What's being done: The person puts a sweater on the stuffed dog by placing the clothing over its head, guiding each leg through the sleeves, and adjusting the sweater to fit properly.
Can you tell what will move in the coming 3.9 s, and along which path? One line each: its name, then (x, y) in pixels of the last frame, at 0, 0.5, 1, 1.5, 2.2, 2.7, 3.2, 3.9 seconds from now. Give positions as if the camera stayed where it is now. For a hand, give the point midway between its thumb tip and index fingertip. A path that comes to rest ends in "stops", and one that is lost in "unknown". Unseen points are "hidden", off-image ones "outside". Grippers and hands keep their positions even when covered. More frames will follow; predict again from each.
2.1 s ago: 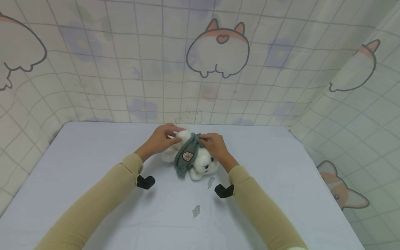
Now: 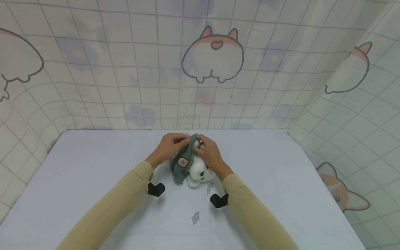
white stuffed dog: (191, 162) (190, 163) (189, 161) (188, 163) (186, 163) (188, 163) (187, 164) (202, 162)
small green sweater with badge: (183, 160) (182, 160) (180, 157) (182, 153) (181, 154) (180, 155) (178, 155) (198, 152)
left hand: (191, 139) (186, 137) (178, 137) (171, 140) (177, 138) (175, 144) (176, 140) (178, 139)
right hand: (193, 141) (192, 142) (190, 139) (193, 136) (193, 144) (192, 139) (187, 136) (214, 139)

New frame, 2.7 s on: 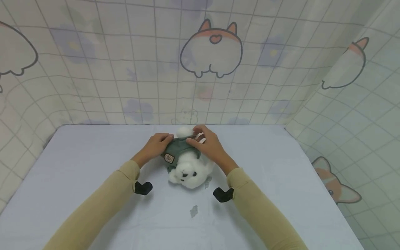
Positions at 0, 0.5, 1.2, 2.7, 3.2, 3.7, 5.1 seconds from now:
white stuffed dog: (186, 159) (185, 159) (200, 158) (194, 162) (194, 162) (195, 163) (192, 165)
small green sweater with badge: (178, 151) (176, 150) (196, 148) (203, 155) (203, 155) (205, 156) (206, 157)
left hand: (173, 140) (175, 135) (177, 135) (188, 146) (192, 148) (195, 150) (200, 149)
right hand: (190, 135) (186, 131) (212, 135) (219, 142) (216, 144) (215, 149) (205, 144)

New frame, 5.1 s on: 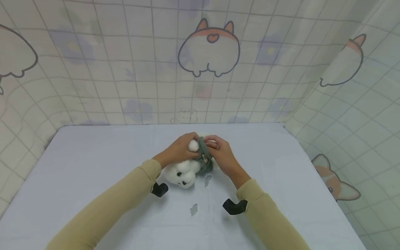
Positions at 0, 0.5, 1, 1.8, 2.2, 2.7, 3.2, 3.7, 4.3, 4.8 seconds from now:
white stuffed dog: (191, 163) (191, 161) (192, 161) (192, 162) (192, 158) (193, 158) (196, 157) (196, 157) (202, 138) (207, 134)
small green sweater with badge: (204, 156) (202, 157) (204, 160) (202, 162) (202, 155) (203, 153) (206, 154) (205, 153) (206, 141) (208, 140)
left hand: (199, 147) (200, 140) (199, 138) (195, 144) (195, 132) (196, 138) (195, 141) (188, 147) (184, 129) (196, 136)
right hand: (203, 143) (204, 143) (208, 142) (204, 146) (207, 137) (209, 133) (208, 133) (205, 141) (220, 139) (220, 142)

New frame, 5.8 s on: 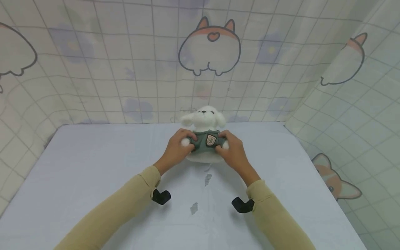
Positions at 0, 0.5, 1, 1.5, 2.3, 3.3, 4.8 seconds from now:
small green sweater with badge: (206, 140) (209, 142) (211, 143) stops
left hand: (194, 142) (201, 144) (204, 143) (204, 147) (201, 141) (210, 142) (198, 140)

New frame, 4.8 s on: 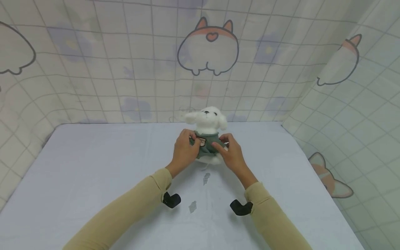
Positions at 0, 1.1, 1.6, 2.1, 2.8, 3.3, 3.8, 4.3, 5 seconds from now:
white stuffed dog: (208, 135) (213, 136) (212, 136) (210, 137) (217, 138) (222, 139) (218, 138) (214, 138) (198, 127)
small green sweater with badge: (208, 144) (212, 145) (210, 145) (210, 148) (216, 147) (224, 146) (222, 143) (217, 139) (199, 129)
left hand: (196, 139) (207, 142) (208, 143) (198, 136) (208, 136) (214, 139) (204, 136) (203, 138) (191, 128)
right hand: (215, 140) (215, 141) (217, 140) (219, 142) (223, 140) (224, 143) (225, 142) (221, 140) (212, 130)

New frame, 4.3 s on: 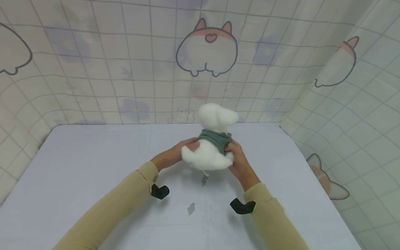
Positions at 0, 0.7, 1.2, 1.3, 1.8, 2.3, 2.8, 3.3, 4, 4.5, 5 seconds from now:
white stuffed dog: (212, 139) (197, 128) (192, 130) (190, 131) (184, 130) (184, 131) stops
small green sweater with badge: (216, 140) (197, 130) (192, 132) (190, 133) (184, 131) (184, 133) (183, 133) (183, 133) (183, 138) stops
left hand: (201, 139) (189, 130) (186, 132) (186, 133) (179, 133) (178, 135) (175, 138) (175, 141) (172, 149) stops
right hand: (220, 142) (211, 131) (198, 133) (197, 133) (192, 131) (194, 134) (191, 138) (191, 140) (193, 150) stops

